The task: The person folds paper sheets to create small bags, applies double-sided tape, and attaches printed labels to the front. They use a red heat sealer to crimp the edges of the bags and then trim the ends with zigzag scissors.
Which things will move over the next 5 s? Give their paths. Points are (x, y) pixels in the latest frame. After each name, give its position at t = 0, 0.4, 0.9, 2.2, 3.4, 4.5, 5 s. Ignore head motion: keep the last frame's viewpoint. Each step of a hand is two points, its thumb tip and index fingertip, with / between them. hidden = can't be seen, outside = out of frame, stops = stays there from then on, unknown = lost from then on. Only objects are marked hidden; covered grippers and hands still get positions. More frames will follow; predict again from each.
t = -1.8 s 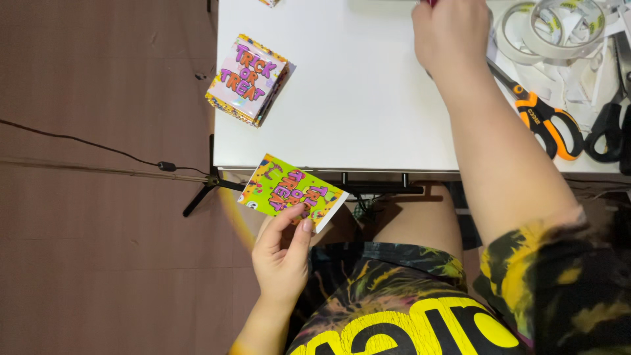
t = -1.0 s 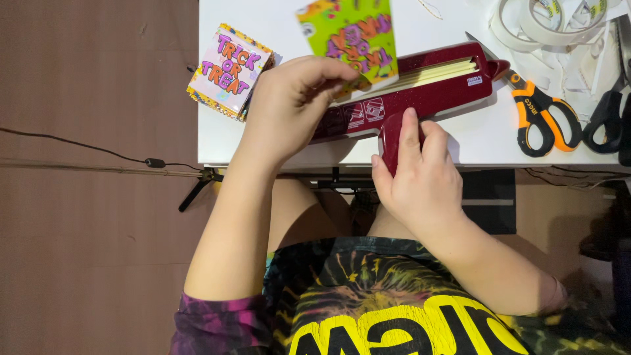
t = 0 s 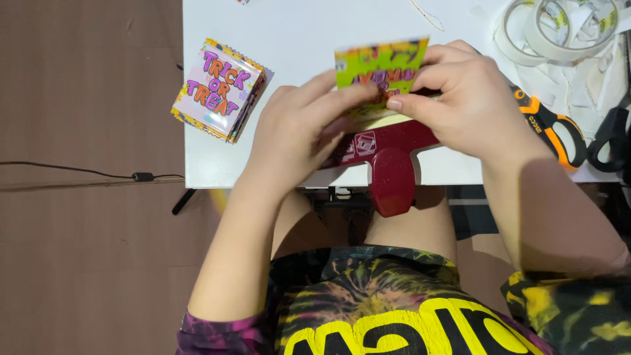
green Trick or Treat paper bag: (380, 77) (388, 86) (398, 98) (426, 70) (396, 98) (395, 97) (406, 100)
left hand: (345, 118)/(365, 88) (347, 168)/(321, 94) (347, 166)/(323, 96) (362, 99)/(351, 109) (304, 117)/(326, 74) (312, 114)/(331, 75) (340, 115)/(343, 70)
right hand: (394, 103)/(399, 93) (403, 105)/(409, 97) (406, 111)/(400, 106) (409, 123)/(442, 141) (405, 110)/(405, 103) (408, 110)/(419, 100) (409, 112)/(408, 96)

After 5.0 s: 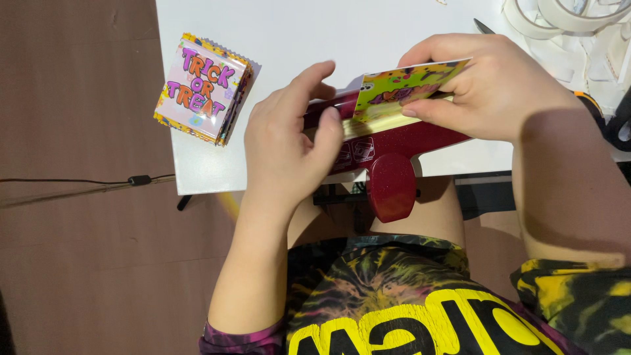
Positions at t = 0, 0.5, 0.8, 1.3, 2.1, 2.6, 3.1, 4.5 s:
green Trick or Treat paper bag: (404, 92) (404, 92) (421, 102) (423, 120) (423, 114) (416, 127) (420, 139) (427, 125)
dark red crimper / heat sealer: (383, 135) (392, 136) (392, 136) (388, 167) (380, 172) (384, 173) (381, 176) (383, 171)
left hand: (332, 116)/(332, 66) (391, 110)/(357, 6) (400, 118)/(386, 23) (398, 141)/(403, 40) (333, 117)/(340, 96) (335, 117)/(344, 96) (339, 116)/(349, 99) (340, 108)/(349, 95)
right hand: (408, 105)/(407, 87) (425, 119)/(431, 92) (520, 152)/(528, 104) (504, 188)/(498, 170) (507, 193)/(476, 187) (504, 173)/(489, 234) (496, 215)/(500, 214) (512, 181)/(473, 193)

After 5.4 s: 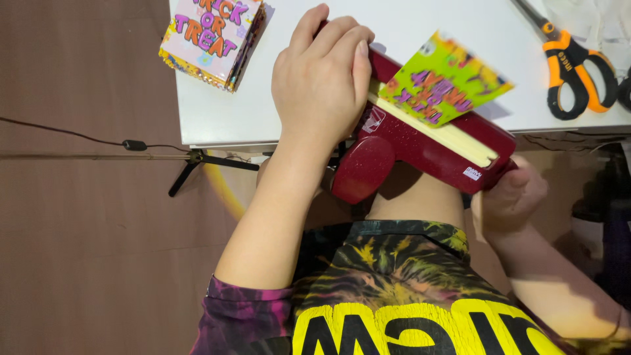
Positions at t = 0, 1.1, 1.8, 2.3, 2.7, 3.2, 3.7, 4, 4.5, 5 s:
green Trick or Treat paper bag: (444, 82) (443, 63) (452, 47) (478, 5) (459, 111) (474, 38) (483, 20) (455, 33) (453, 40) (460, 45)
dark red crimper / heat sealer: (399, 118) (406, 119) (415, 108) (410, 62) (429, 31) (429, 31) (429, 31) (419, 57) (427, 47) (479, 33)
left hand: (360, 43)/(367, 40) (360, 42)/(365, 34) (402, 70)/(386, 35) (412, 22)/(412, 17) (470, 63)/(488, 51) (426, 104)/(423, 90) (406, 53)/(398, 20) (340, 32)/(351, 7) (334, 36)/(350, 16) (422, 61)/outside
right hand: (518, 179)/(495, 169) (520, 142)/(494, 148) (498, 174)/(506, 160) (519, 99)/(534, 75) (502, 116)/(520, 31) (477, 88)/(496, 55) (482, 42)/(511, 25) (467, 57)/(488, 42) (467, 64)/(483, 54) (459, 70)/(470, 57)

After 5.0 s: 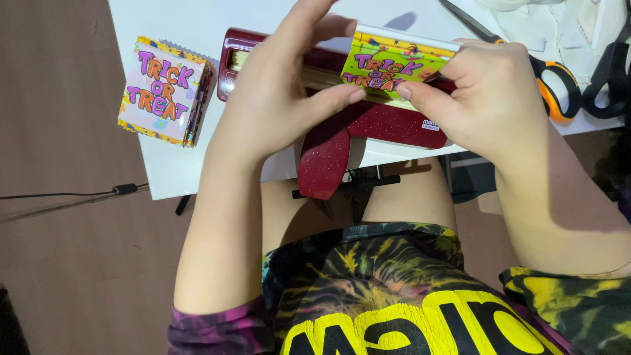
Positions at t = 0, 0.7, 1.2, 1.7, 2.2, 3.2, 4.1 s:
green Trick or Treat paper bag: (396, 64) (396, 61) (391, 76) (395, 93) (407, 93) (403, 106) (409, 96)
dark red crimper / heat sealer: (345, 99) (343, 111) (306, 134) (306, 142) (316, 151) (295, 168) (302, 178)
left hand: (357, 86)/(333, 0) (361, 82)/(365, 47) (306, 48)/(296, 21) (293, 56)/(288, 62) (304, 60)/(299, 65) (303, 61)/(299, 68) (310, 70)/(311, 80)
right hand: (406, 84)/(416, 70) (458, 143)/(452, 131) (447, 172)/(448, 179) (463, 150)/(433, 141) (460, 171)/(465, 167) (469, 156)/(445, 155) (472, 162)/(466, 158)

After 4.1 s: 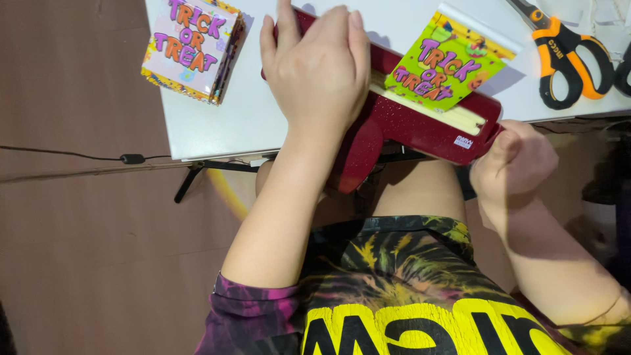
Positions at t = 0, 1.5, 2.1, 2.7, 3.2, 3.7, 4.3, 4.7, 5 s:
green Trick or Treat paper bag: (451, 61) (368, 18) (532, 76) (517, 105) (558, 127) (543, 149) (552, 142) (413, 100) (432, 112)
dark red crimper / heat sealer: (385, 97) (459, 17) stops
black-handled zigzag scissors: (624, 74) outside outside (520, 4) (545, 33) (556, 63) (612, 77) (482, 181) (477, 178)
left hand: (359, 20)/(353, 37) (410, 56)/(399, 18) (529, 112)/(548, 81) (513, 144)/(539, 118) (533, 149)/(518, 127) (527, 190)/(507, 165) (527, 200)/(534, 161) (456, 151)/(445, 115) (463, 154)/(462, 131)
right hand: (507, 136)/(494, 137) (621, 66)/outside (564, 96)/outside (503, 163)/(521, 99) (474, 170)/(522, 117) (523, 153)/(568, 109) (504, 221)/(514, 119) (500, 315)/(446, 171) (476, 293)/(445, 171)

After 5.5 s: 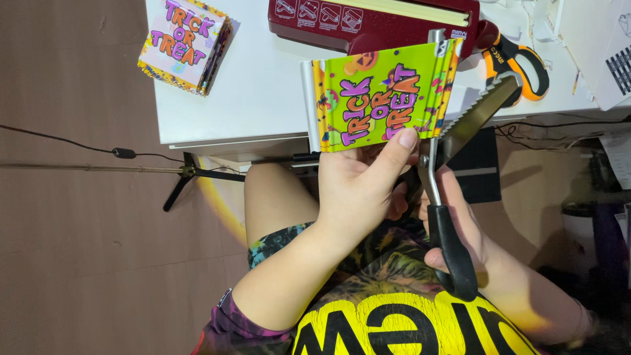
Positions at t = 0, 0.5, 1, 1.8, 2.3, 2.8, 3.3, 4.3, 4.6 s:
green Trick or Treat paper bag: (383, 97) (390, 94) (396, 98) (399, 97) (402, 90) (410, 67) (410, 44) (367, 63) (375, 81)
black-handled zigzag scissors: (432, 163) (438, 160) (438, 159) (439, 158) (440, 150) (447, 127) (512, 82) (425, 146) (419, 147)
left hand: (409, 133)/(412, 122) (416, 131)/(417, 110) (419, 133)/(423, 113) (423, 133)/(424, 110) (426, 122)/(429, 104) (432, 104)/(432, 87) (406, 97)/(394, 82) (327, 57)/(317, 34) (337, 72)/(329, 49)
right hand: (432, 259)/(410, 155) (456, 283)/(419, 148) (434, 255)/(421, 147) (415, 233)/(425, 158) (409, 219)/(429, 158) (415, 202)/(433, 146) (503, 168)/(475, 104) (469, 238)/(407, 146) (453, 242)/(401, 146)

